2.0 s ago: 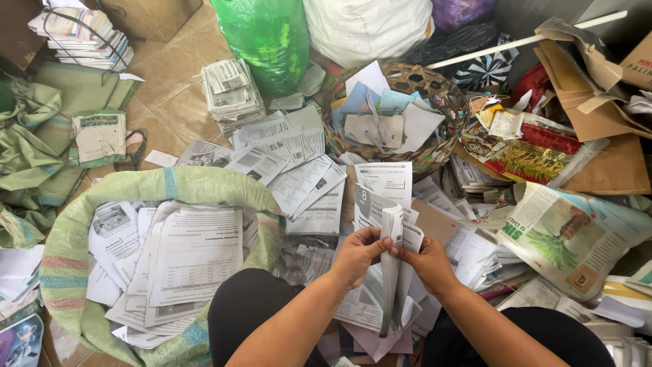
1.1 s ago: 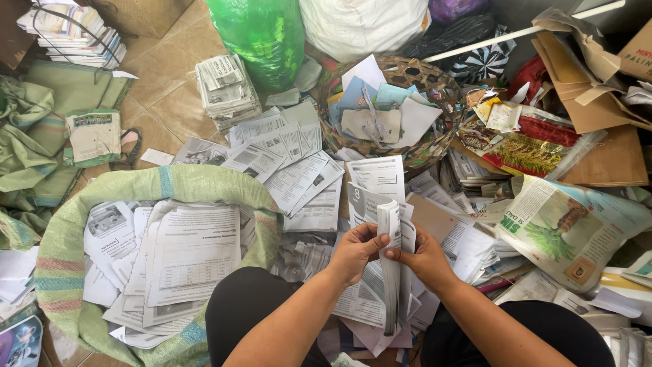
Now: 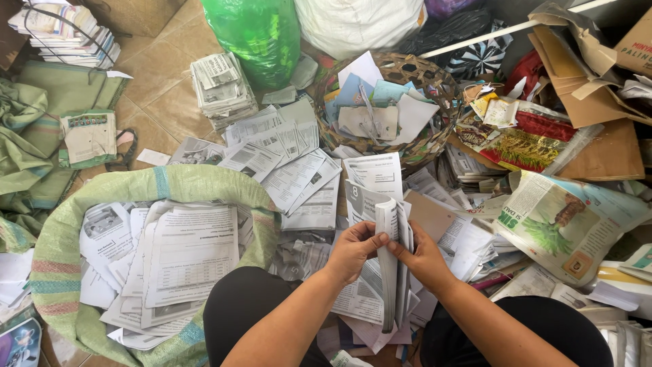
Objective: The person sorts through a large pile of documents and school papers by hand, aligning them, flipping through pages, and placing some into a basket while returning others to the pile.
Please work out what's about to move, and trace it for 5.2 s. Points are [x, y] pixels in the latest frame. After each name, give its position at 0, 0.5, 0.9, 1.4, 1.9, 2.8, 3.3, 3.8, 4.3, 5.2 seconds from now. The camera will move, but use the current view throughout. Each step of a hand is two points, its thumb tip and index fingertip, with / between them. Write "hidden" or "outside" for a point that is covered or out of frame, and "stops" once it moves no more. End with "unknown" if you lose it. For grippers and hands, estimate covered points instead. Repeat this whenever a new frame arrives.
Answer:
printed school workbook: [385, 259] [386, 259] [386, 259] [386, 259] [384, 260] [386, 242] [401, 253] [399, 253] [403, 273] [381, 283]
sheaf of printed pages: [392, 204] [394, 204] [395, 204] [394, 204] [394, 205] [430, 201] [429, 199] [424, 205] [431, 214] [426, 218]
left hand: [383, 235]/[382, 233] [383, 237]/[381, 234] [381, 235]/[380, 233] [383, 237]/[381, 233] [383, 235]/[383, 233] [365, 236]/[356, 213] [387, 276]/[390, 239] [387, 238]/[379, 231] [399, 256]/[391, 249] [396, 266]/[392, 244]
right hand: [387, 247]/[390, 222] [387, 247]/[388, 225] [390, 244]/[389, 228] [384, 253]/[390, 225] [395, 246]/[392, 223] [449, 200]/[443, 202] [469, 211]/[460, 205] [465, 213]/[456, 213] [467, 198]/[458, 205] [468, 192]/[466, 199]

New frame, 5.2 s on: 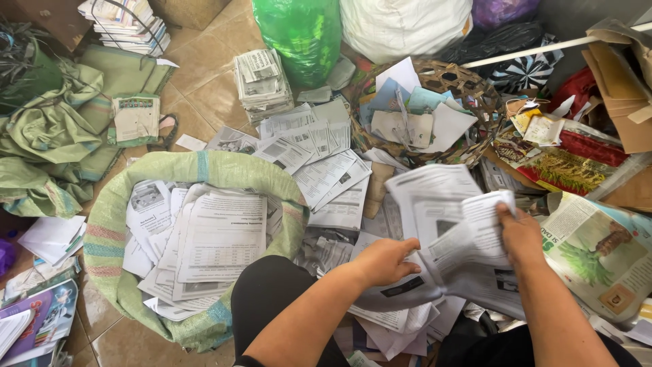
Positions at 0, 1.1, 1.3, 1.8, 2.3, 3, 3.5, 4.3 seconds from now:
printed school workbook: [402, 283] [381, 224] [363, 229] [404, 284] [386, 271] [404, 274] [412, 278] [410, 282]
sheaf of printed pages: [453, 224] [567, 218] [575, 221] [434, 223] [388, 220] [390, 210] [387, 212] [384, 213]
left hand: [420, 268]/[417, 245] [358, 201]/[353, 192] [345, 194]/[339, 190] [404, 250]/[400, 235] [386, 240]/[380, 226] [415, 245]/[405, 235] [418, 246]/[408, 236] [412, 246]/[403, 240]
right hand: [501, 202]/[497, 209] [625, 220]/[622, 216] [640, 219]/[639, 214] [445, 224]/[440, 223] [395, 281]/[394, 236] [430, 225]/[423, 225] [423, 227]/[420, 230] [418, 227]/[415, 230]

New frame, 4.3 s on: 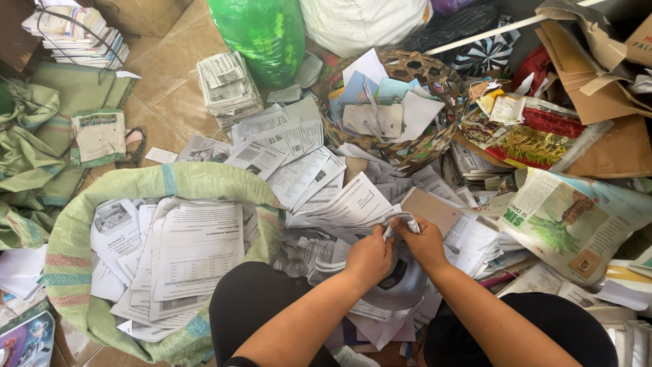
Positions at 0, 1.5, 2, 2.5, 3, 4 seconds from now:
printed school workbook: [392, 275] [396, 242] [356, 230] [383, 307] [374, 295] [353, 226]
sheaf of printed pages: [362, 209] [496, 185] [548, 187] [430, 198] [324, 188] [271, 172]
left hand: [391, 239]/[383, 234] [358, 211]/[354, 211] [298, 193]/[300, 195] [411, 283]/[408, 271] [408, 281]/[408, 266] [340, 209]/[336, 210]
right hand: [395, 220]/[394, 223] [548, 183]/[539, 182] [623, 197]/[609, 193] [433, 203]/[434, 193] [339, 172]/[338, 160] [358, 209]/[364, 184]

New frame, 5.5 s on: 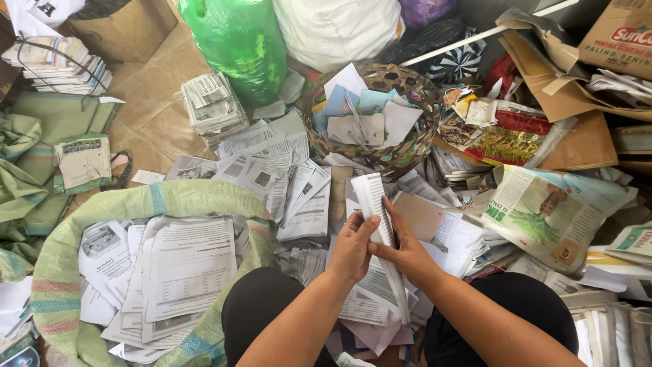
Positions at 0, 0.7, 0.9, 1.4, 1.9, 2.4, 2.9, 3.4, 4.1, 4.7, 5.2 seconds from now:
printed school workbook: [381, 236] [384, 241] [386, 243] [385, 253] [383, 254] [382, 249] [385, 233] [399, 239] [391, 237] [391, 232] [392, 207]
left hand: [374, 219]/[374, 213] [376, 218]/[381, 211] [375, 218]/[381, 212] [376, 226]/[385, 220] [371, 225]/[379, 224] [380, 239]/[386, 240] [334, 219]/[320, 210] [345, 217]/[345, 215] [300, 208]/[311, 210] [314, 210]/[311, 214] [240, 199]/[255, 204]
right hand: [370, 248]/[383, 199] [373, 241]/[391, 200] [374, 241]/[389, 201] [379, 248]/[394, 211] [377, 248]/[389, 212] [387, 229]/[384, 223] [439, 199]/[432, 196] [473, 190]/[466, 194] [481, 188]/[481, 185] [472, 191]/[467, 197] [529, 183]/[524, 181]

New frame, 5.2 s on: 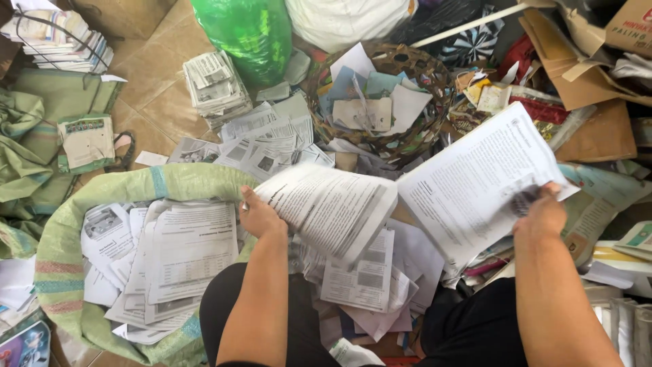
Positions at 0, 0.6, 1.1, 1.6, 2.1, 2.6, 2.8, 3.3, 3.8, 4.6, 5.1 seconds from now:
printed school workbook: [399, 199] [510, 195] [385, 234] [389, 226] [389, 228] [390, 228] [391, 230] [402, 242] [410, 234] [397, 237] [397, 239]
left hand: [245, 186]/[260, 192] [272, 180]/[277, 180] [394, 234]/[394, 209] [402, 224]/[392, 202] [399, 227]/[395, 207] [398, 227]/[397, 212] [395, 226]/[399, 222] [379, 224]/[382, 216] [372, 222]/[369, 221] [361, 225]/[351, 218] [360, 210]/[353, 219]
right hand: [545, 177]/[539, 175] [567, 180]/[562, 179] [415, 208]/[402, 203] [410, 214]/[400, 195] [407, 217]/[399, 195] [401, 223]/[398, 197] [397, 223]/[399, 197] [432, 202]/[429, 197] [448, 202]/[443, 197] [440, 211]/[432, 206] [452, 202]/[445, 206]

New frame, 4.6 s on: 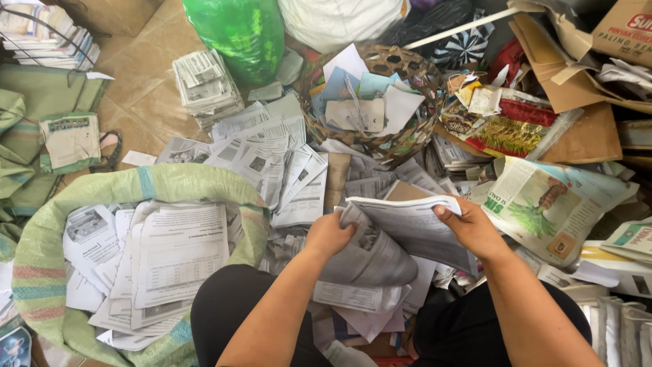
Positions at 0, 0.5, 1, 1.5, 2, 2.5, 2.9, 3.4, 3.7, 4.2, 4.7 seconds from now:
printed school workbook: [392, 236] [393, 239] [407, 252] [421, 206] [405, 208] [397, 217] [395, 200] [430, 201] [373, 232] [381, 228] [383, 229]
left hand: [356, 225]/[345, 217] [355, 209]/[348, 218] [364, 209]/[367, 214] [357, 216]/[351, 209] [345, 205]/[339, 197] [305, 188]/[307, 185] [264, 191]/[264, 188] [330, 202]/[338, 184] [407, 244]/[390, 212] [402, 242]/[393, 211] [397, 241]/[392, 211]
right hand: [436, 210]/[427, 206] [448, 201]/[440, 205] [489, 176]/[480, 178] [516, 170]/[506, 171] [495, 179]/[486, 176] [509, 178]/[502, 181] [546, 184]/[535, 181] [506, 183]/[498, 182] [410, 213]/[399, 205] [403, 223]/[395, 202] [405, 223]/[397, 204]

